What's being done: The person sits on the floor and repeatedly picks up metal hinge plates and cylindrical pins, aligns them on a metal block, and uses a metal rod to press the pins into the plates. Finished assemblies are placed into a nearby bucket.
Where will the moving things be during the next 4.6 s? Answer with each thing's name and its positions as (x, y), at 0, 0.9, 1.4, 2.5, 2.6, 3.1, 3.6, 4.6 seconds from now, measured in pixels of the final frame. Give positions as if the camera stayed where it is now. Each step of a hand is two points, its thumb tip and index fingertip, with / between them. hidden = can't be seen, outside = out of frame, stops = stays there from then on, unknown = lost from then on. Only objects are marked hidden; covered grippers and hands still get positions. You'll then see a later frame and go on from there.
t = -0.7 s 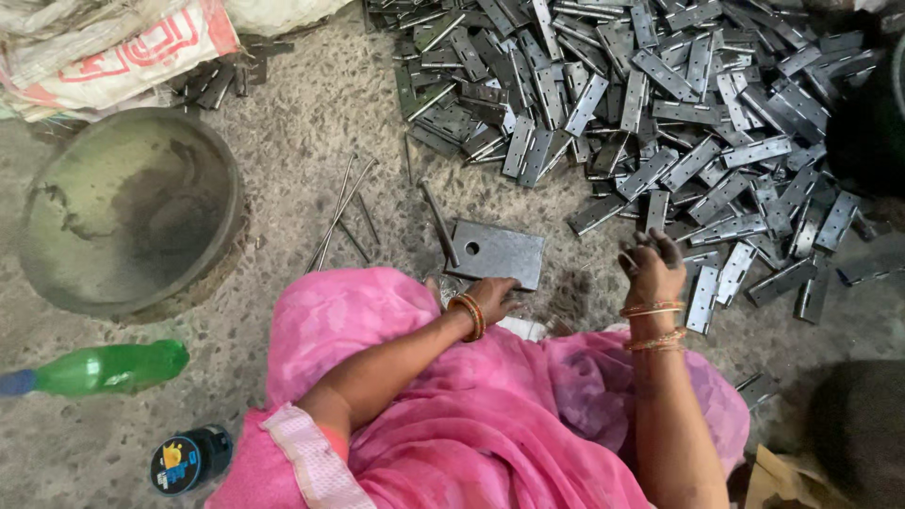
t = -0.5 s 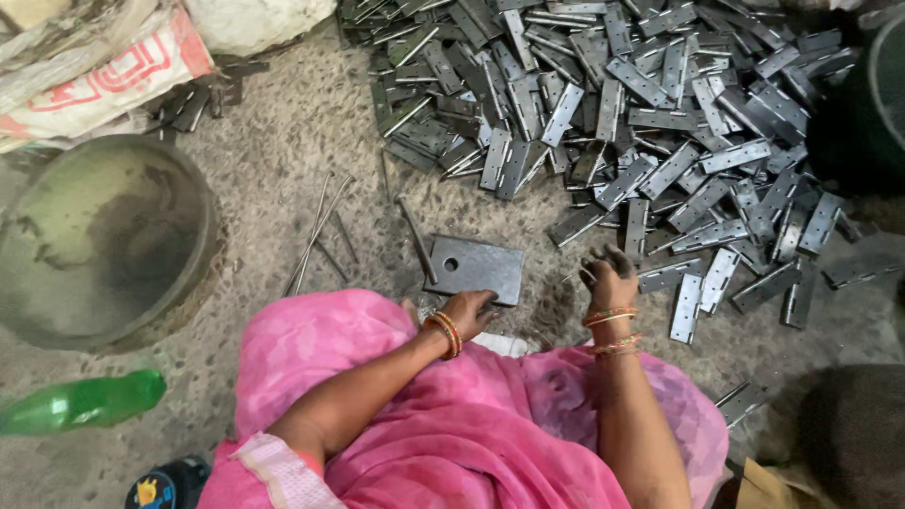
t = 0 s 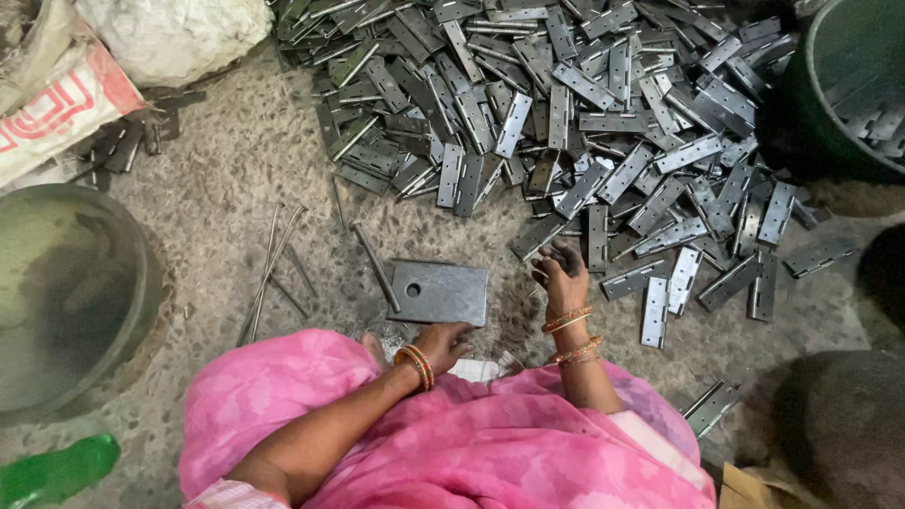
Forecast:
dark steel hinge: (468, 184) (468, 184) (465, 173) (438, 260) (448, 264) (504, 268) (516, 269) (427, 227)
left hand: (472, 348)/(472, 330) (479, 223)/(460, 192) (462, 212)/(454, 187) (434, 289)/(423, 277) (442, 290)/(432, 282) (488, 292)/(482, 283) (505, 296)/(493, 266) (436, 251)/(420, 231)
right hand: (548, 258)/(553, 242) (552, 260)/(559, 243) (544, 258)/(551, 240) (492, 282)/(494, 267) (491, 284)/(492, 270) (510, 259)/(502, 257) (530, 259)/(513, 265) (528, 252)/(517, 251)

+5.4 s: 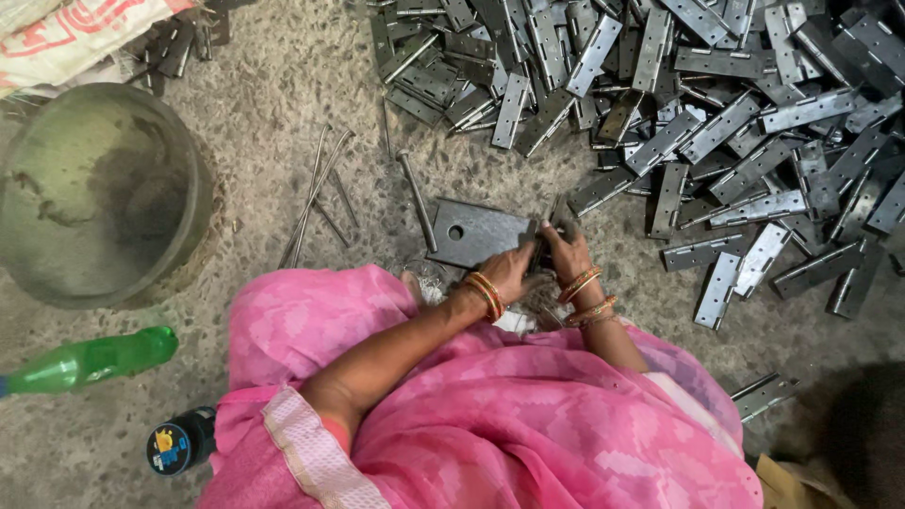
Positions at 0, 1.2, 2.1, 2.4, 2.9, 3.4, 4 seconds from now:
dark steel hinge: (540, 238) (561, 237) (546, 236) (550, 233) (533, 233) (554, 220) (523, 223)
thick metal rod with head: (417, 202) (420, 190) (532, 218) (611, 172) (521, 214) (504, 180) (499, 236)
left hand: (544, 279)/(528, 247) (437, 211)/(431, 211) (499, 218)/(503, 211) (567, 194)/(565, 176) (490, 221)/(495, 213) (494, 191)/(490, 191) (487, 247)/(480, 231)
right hand: (543, 222)/(548, 219) (541, 241)/(575, 235) (539, 233)/(549, 226) (538, 233)/(552, 230) (535, 235)/(544, 228) (539, 229)/(562, 219) (526, 234)/(533, 223)

